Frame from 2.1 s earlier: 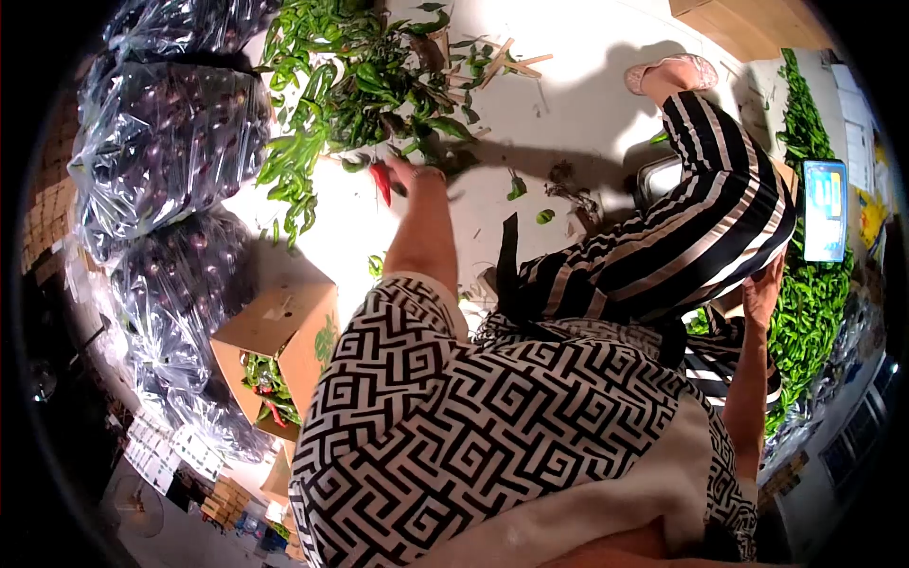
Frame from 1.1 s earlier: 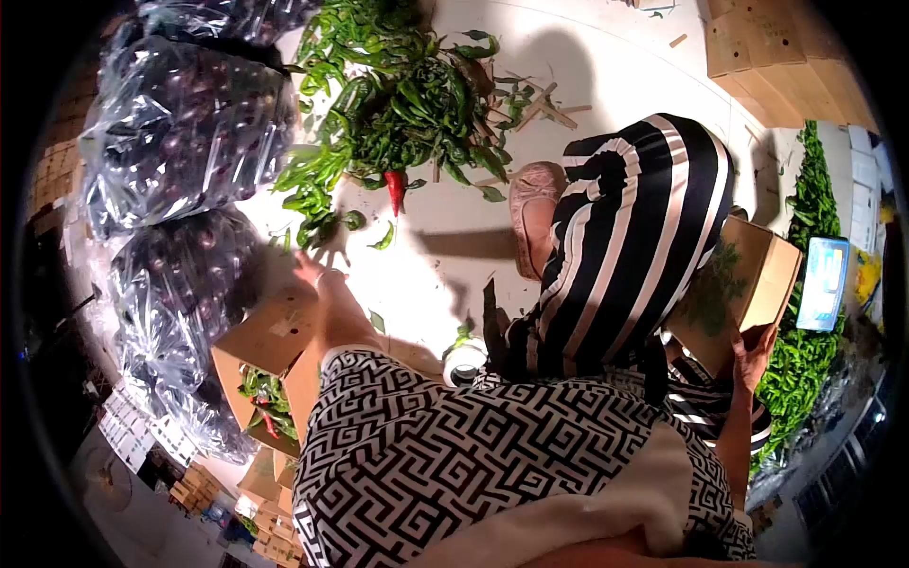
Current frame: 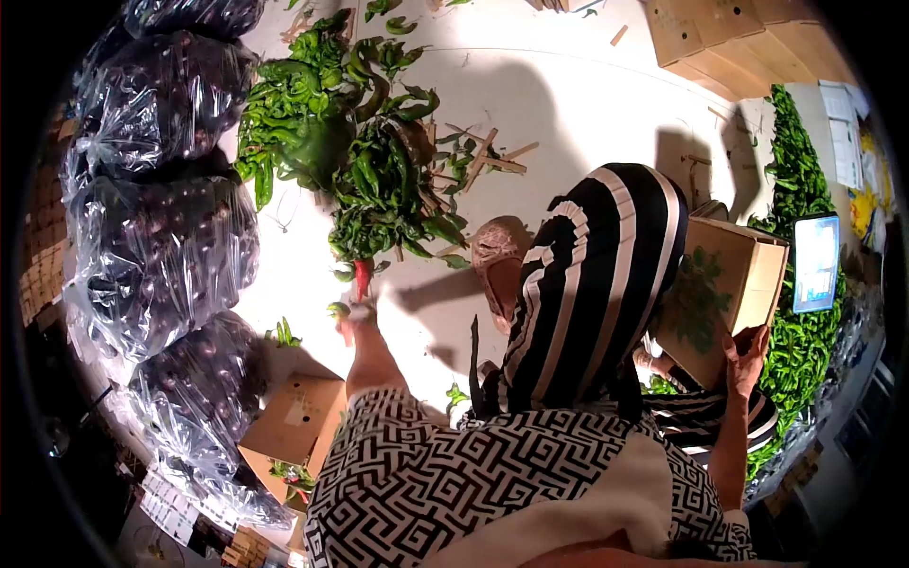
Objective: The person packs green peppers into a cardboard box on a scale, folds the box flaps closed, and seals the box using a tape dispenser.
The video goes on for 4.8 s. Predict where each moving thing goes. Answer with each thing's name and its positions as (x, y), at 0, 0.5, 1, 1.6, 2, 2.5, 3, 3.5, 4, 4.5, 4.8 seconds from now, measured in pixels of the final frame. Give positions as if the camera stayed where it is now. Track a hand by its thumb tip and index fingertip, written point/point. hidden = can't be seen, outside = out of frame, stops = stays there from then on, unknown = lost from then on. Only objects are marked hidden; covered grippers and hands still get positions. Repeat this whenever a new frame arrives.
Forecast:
cardboard box of green peppers: (721, 295) (723, 297) (724, 296) (726, 301) (720, 305) (765, 257) (766, 252) (759, 236) (749, 241) (700, 280) (702, 290)
yellow tape dispenser: hidden hidden hidden hidden hidden (524, 466) (497, 456) (476, 442) (483, 438) (649, 490) (749, 496)
small heap of green peppers and scraps: (348, 149) (363, 107) (369, 88) (344, 124) stops
red chili pepper: (362, 277) (304, 161) (303, 189) stops
left hand: (347, 281)/(350, 278) (357, 142)/(336, 129) (400, 113)/(405, 88) (551, 58)/(555, 44) (742, 274)/(753, 264) (744, 278)/(756, 261) (734, 276)/(751, 256) (736, 260)/(746, 239) (738, 267)/(748, 245) (723, 270)/(733, 251) (719, 281)/(730, 265)
right hand: (723, 346)/(768, 321) (733, 343)/(763, 324) (726, 340)/(761, 323) (719, 338)/(756, 322) (721, 343)/(735, 321) (570, 453)/(561, 452) (475, 451)/(464, 454) (453, 426)/(445, 428) (454, 423)/(448, 424) (629, 489)/(627, 487) (743, 495)/(750, 485)

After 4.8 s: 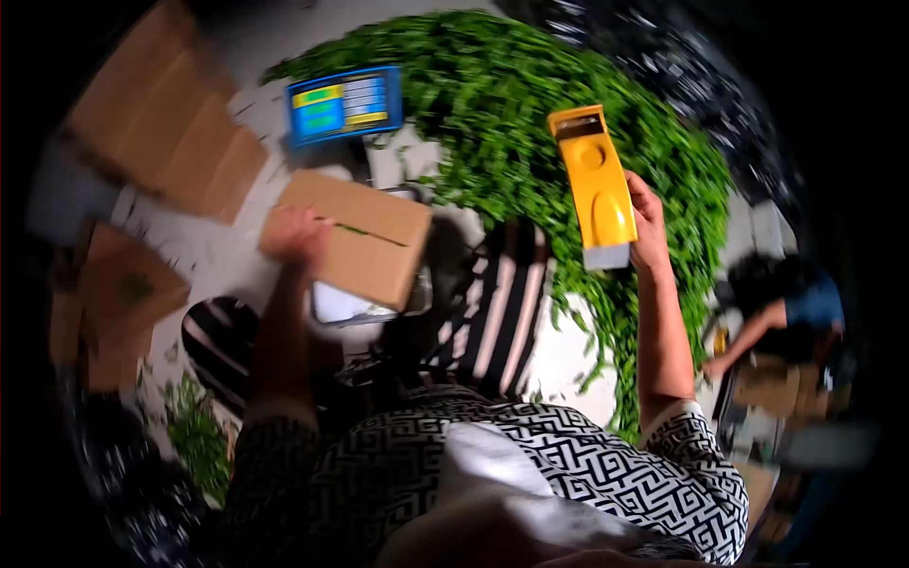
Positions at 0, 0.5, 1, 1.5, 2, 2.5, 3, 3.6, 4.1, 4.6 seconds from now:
cardboard box of green peppers: (351, 239) (302, 269) (311, 269) (317, 267) (313, 272) (315, 274) (283, 277) (296, 259) stops
yellow tape dispenser: (595, 187) (314, 256) (278, 253) (309, 182) (228, 215) (249, 213) (288, 258) (349, 251) (310, 251) (312, 240)
left hand: (331, 224)/(319, 209) (270, 243)/(263, 228) (278, 238)/(274, 218) (279, 239)/(277, 216) (281, 241)/(277, 219) (282, 248)/(278, 216) (239, 228)/(249, 218) (299, 264)/(302, 260) (312, 274)/(299, 265) (256, 218)/(264, 215)
right hand: (615, 192)/(605, 176) (353, 229)/(339, 217) (320, 311)/(332, 234) (325, 151)/(368, 114) (270, 249)/(279, 173) (284, 240)/(298, 167) (335, 305)/(345, 256) (383, 295)/(385, 268) (338, 291)/(357, 251) (352, 283)/(366, 245)

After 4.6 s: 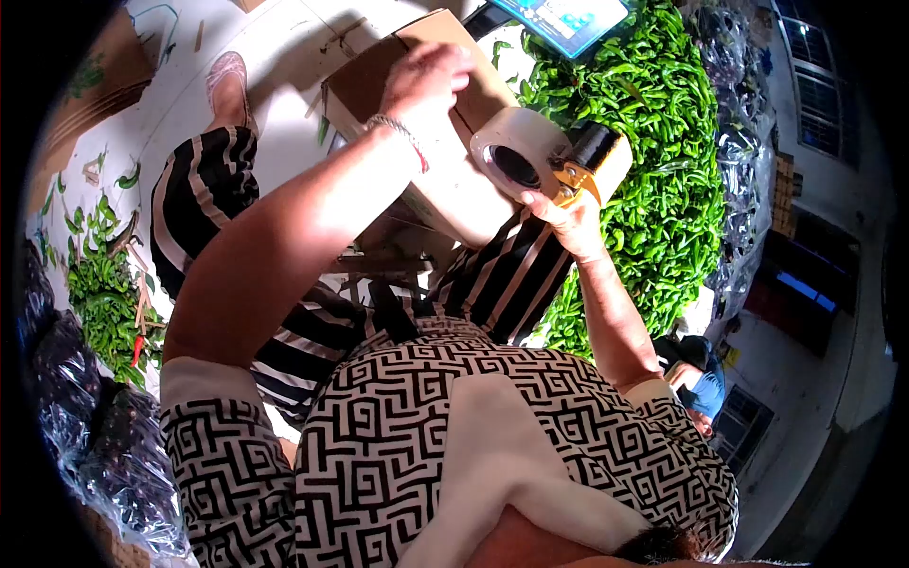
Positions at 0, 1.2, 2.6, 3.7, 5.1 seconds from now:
yellow tape dispenser: (551, 159) (607, 261) (592, 301) (601, 334) (569, 359)
left hand: (466, 55)/(464, 52) (614, 333)/(624, 239) (568, 326)/(578, 283) (557, 372)/(600, 280) (529, 310)/(524, 305)
right hand: (523, 203)/(541, 167) (623, 246)/(581, 209) (574, 359)/(575, 259) (555, 353)/(609, 298) (560, 363)/(599, 355)

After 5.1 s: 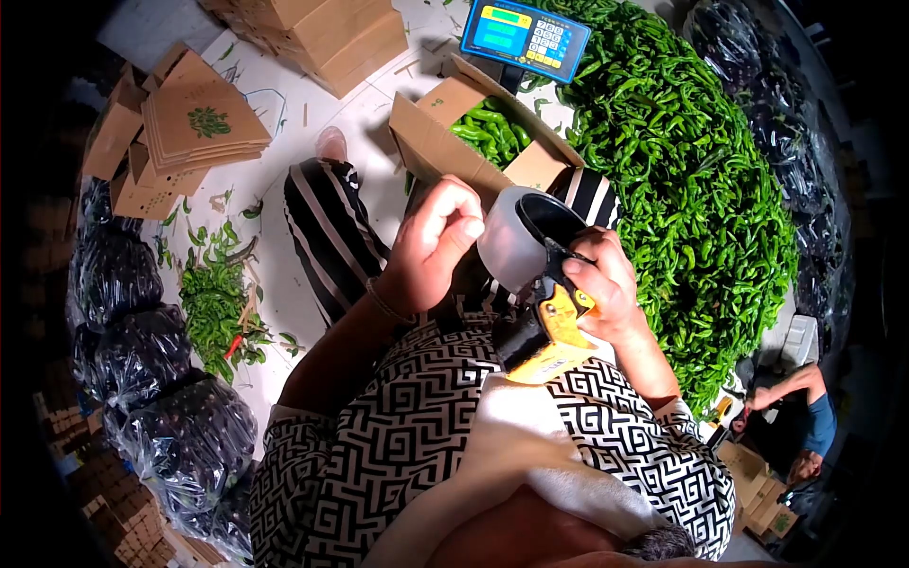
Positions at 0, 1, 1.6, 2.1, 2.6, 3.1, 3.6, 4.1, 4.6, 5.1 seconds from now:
cardboard box of green peppers: (480, 135) (480, 135) (480, 135) (480, 135) (480, 135) (480, 135) (479, 146) (480, 153) (471, 152) (467, 151)
yellow tape dispenser: (540, 281) (542, 290) (541, 286) (545, 287) (545, 292) (595, 231) (578, 101) (539, 115) (535, 115) (516, 122)
left hand: (478, 221)/(476, 219) (478, 227)/(478, 220) (472, 228)/(479, 217) (480, 230)/(481, 227) (465, 243)/(465, 233) (427, 153)/(425, 126) (489, 150)/(475, 96) (492, 149)/(488, 126) (486, 140)/(484, 122) (478, 139)/(481, 130)
right hand: (545, 299)/(559, 263) (550, 311)/(563, 272) (551, 311)/(560, 266) (553, 309)/(561, 262) (548, 301)/(558, 259) (585, 262)/(606, 197) (576, 98)/(593, 83) (532, 136)/(555, 100) (526, 140)/(552, 102) (506, 158)/(538, 115)

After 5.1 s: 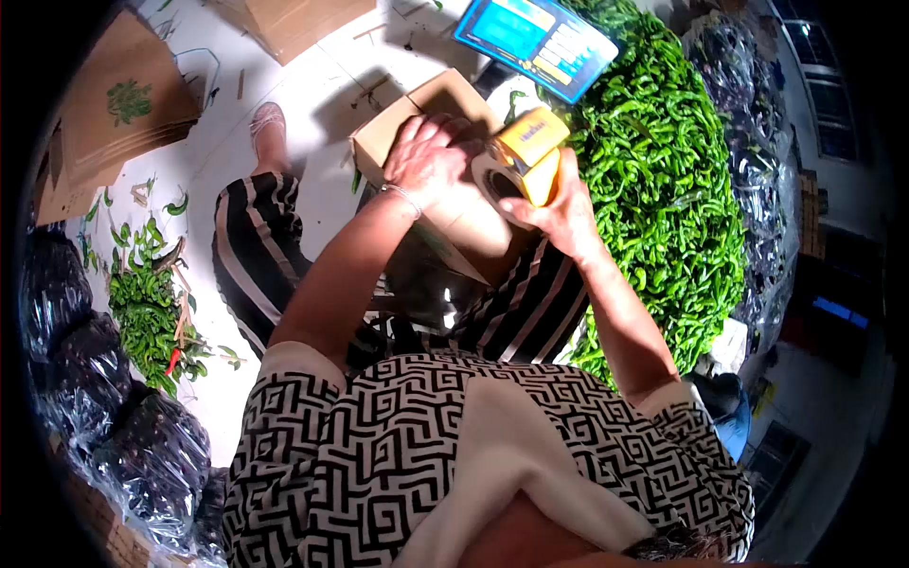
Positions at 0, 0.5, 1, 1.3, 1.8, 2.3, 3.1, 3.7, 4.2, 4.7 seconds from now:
cardboard box of green peppers: (452, 177) (439, 180) (438, 171) (438, 171) (438, 171) (438, 171) (438, 173) (440, 174) (437, 163) (437, 163)
yellow tape dispenser: (521, 163) (528, 197) (529, 202) (534, 204) (534, 199) (534, 202) (518, 182) (485, 154) (524, 186) (518, 194)
left hand: (462, 161)/(466, 148) (464, 167)/(471, 156) (481, 160)/(497, 160) (487, 158)/(493, 156) (499, 155)/(492, 162) (494, 158)/(487, 155) (450, 100)/(428, 81) (430, 123)/(431, 120) (223, 47)/(219, 56) (417, 78)/(380, 17)
right hand: (506, 206)/(545, 156) (509, 235)/(534, 196) (507, 243)/(528, 204) (506, 242)/(531, 198) (511, 243)/(545, 186) (507, 245)/(540, 188) (502, 226)/(543, 177) (480, 209)/(507, 117) (523, 215)/(537, 156) (514, 241)/(531, 177)

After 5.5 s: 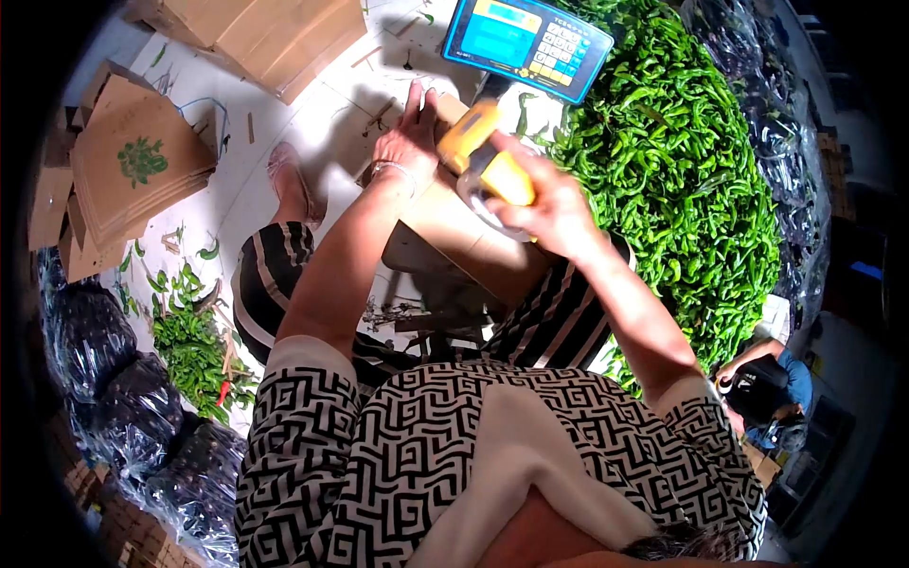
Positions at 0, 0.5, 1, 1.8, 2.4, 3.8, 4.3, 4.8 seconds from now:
cardboard box of green peppers: (462, 206) (476, 209) (472, 219) (455, 217) (455, 217) (455, 217) (466, 232) (465, 222)
yellow tape dispenser: (486, 163) (587, 113) (532, 121) (503, 238) (507, 231) (534, 254) (527, 256) (516, 252)
left hand: (439, 130)/(432, 93) (435, 138)/(426, 103) (437, 141)/(436, 121) (313, 124)/(318, 106) (360, 139)/(358, 112) (234, 69)/(238, 60) (436, 138)/(433, 119) (447, 108)/(454, 87)
right hand: (492, 212)/(501, 138) (599, 100)/(611, 69) (532, 127)/(528, 87) (506, 270)/(524, 226) (497, 278)/(519, 215) (522, 280)/(523, 244) (508, 284)/(514, 280) (499, 287)/(514, 255)

